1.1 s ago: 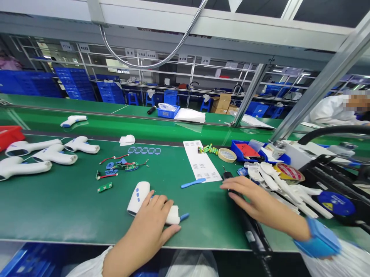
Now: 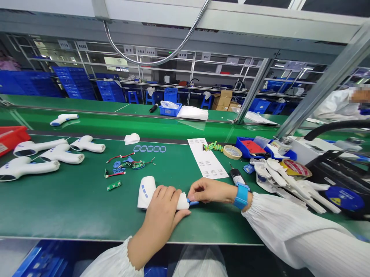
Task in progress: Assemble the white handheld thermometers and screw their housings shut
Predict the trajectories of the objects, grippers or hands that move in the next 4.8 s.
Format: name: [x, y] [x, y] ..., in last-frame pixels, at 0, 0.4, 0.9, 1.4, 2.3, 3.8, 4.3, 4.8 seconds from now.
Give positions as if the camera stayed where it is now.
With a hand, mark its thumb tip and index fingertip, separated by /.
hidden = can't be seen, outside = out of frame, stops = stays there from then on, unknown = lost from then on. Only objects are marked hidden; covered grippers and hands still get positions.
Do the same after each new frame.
white handheld thermometer: [155, 195] [155, 195] [154, 196] [139, 196] [191, 147] [193, 146] [198, 134] [203, 131]
blue battery cover: [194, 203] [192, 200] [192, 200] [187, 193] [165, 175] stops
left hand: [187, 209]/[182, 193] [187, 205]/[181, 192] [187, 205]/[181, 195] [148, 186]/[142, 174] [181, 209]/[184, 208] [182, 209]/[186, 210] stops
right hand: [188, 200]/[191, 202] [188, 194]/[189, 197] [189, 193]/[191, 196] [184, 195]/[180, 188] [193, 142]/[192, 131] [199, 144]/[197, 134] [204, 139]/[199, 133] [206, 141]/[208, 124]

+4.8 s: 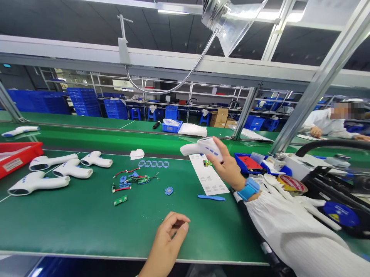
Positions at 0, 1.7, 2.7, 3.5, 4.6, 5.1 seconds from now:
white handheld thermometer: [203, 148] [190, 179] [199, 139] [182, 161] [185, 171] [188, 172]
right hand: [206, 158]/[207, 142] [192, 207]/[190, 188] [204, 146]/[207, 133] [189, 158]/[189, 148] [191, 171]/[191, 161] unknown

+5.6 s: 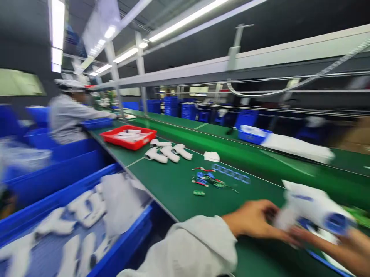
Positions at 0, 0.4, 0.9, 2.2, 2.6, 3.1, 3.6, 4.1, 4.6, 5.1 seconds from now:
white handheld thermometer: [306, 208] [302, 223] [360, 231] [225, 268] [229, 273] outside outside outside [285, 263] [274, 255]
blue battery cover: [254, 211] [254, 211] [254, 211] [251, 212] [262, 258] outside outside outside outside outside
left hand: [308, 255]/[286, 222] [269, 222]/[268, 211] [253, 215]/[245, 200] [236, 245]/[230, 249] outside/[237, 266] outside outside outside [282, 271]/[285, 258] outside
right hand: [275, 215]/[273, 210] [334, 227]/[314, 199] outside [259, 221]/[247, 208] [261, 249]/[255, 245] outside/[253, 272] outside outside outside unknown

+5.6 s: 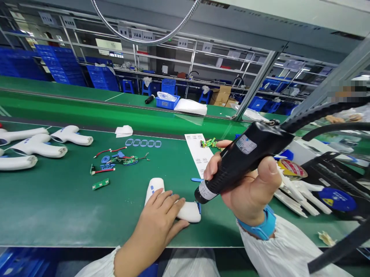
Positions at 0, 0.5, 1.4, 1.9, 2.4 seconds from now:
white handheld thermometer: [166, 203] [167, 203] [183, 193] [164, 209] [140, 231]
blue battery cover: [199, 208] [200, 210] [191, 178] [166, 185] [136, 194]
black electric screwdriver: [243, 160] [229, 165] [254, 209] [255, 222] hidden
left hand: [189, 217]/[187, 200] [189, 218]/[187, 200] [187, 209]/[189, 181] unknown
right hand: [266, 155]/[221, 146] [251, 162]/[210, 156] [262, 213]/[243, 208] [205, 143]/[205, 141] [191, 140]/[194, 140]

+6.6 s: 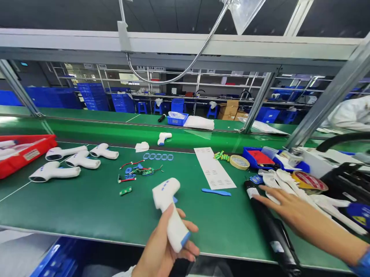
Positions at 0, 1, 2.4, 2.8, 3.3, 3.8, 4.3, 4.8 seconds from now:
white handheld thermometer: [170, 212] [186, 207] [183, 204] [184, 205] [175, 161] [168, 161] [164, 216] [168, 216]
blue battery cover: [186, 239] [210, 227] [208, 229] [212, 238] [202, 156] [201, 156] [206, 220] [210, 231]
black electric screwdriver: [271, 227] [248, 175] [310, 185] [276, 218] [278, 215] [257, 199] stops
blue plastic pry tool: [216, 192] [216, 192] [216, 192] [216, 192] [216, 192] [216, 192] [213, 192] [218, 222]
left hand: [174, 203]/[182, 212] [207, 237]/[205, 213] [207, 224]/[208, 223] [216, 251]/[215, 226] [202, 161]/[199, 156] [197, 164]/[195, 159] [200, 225]/[200, 210] [187, 230]/[193, 215]
right hand: [285, 203]/[255, 194] [282, 178]/[233, 162] [266, 196]/[268, 175] [275, 218]/[257, 218] [282, 211]/[267, 203] [287, 209]/[276, 201] [218, 194]/[218, 194] [218, 218]/[217, 222]

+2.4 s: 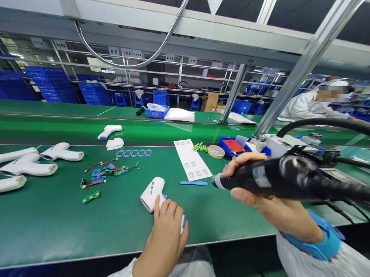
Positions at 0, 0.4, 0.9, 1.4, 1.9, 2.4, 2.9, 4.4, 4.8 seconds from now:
white handheld thermometer: [159, 202] [160, 204] [153, 157] [143, 159] [138, 219] [142, 219] [145, 215] [167, 198] [149, 208]
blue battery cover: [184, 222] [188, 231] [181, 150] [179, 150] [183, 214] [186, 225] [187, 220] hidden [182, 208]
black electric screwdriver: [266, 176] [242, 204] [245, 199] [228, 187] stops
blue plastic pry tool: [194, 183] [194, 183] [194, 183] [194, 183] [191, 184] [194, 214] [193, 212] [173, 187] [191, 199]
left hand: [184, 218]/[185, 216] [191, 243]/[191, 218] [180, 155]/[178, 150] [175, 158]/[173, 154] [176, 220]/[178, 205] [163, 228]/[169, 211] [170, 228]/[172, 206] [190, 227]/[193, 218] [174, 225]/[176, 204]
right hand: [232, 187]/[234, 165] [243, 202]/[228, 204] [249, 194]/[237, 189] [253, 191]/[244, 185] [195, 186]/[195, 186] [192, 211]/[191, 216] [186, 211]/[189, 218] [164, 193]/[167, 194] [188, 200]/[195, 207]

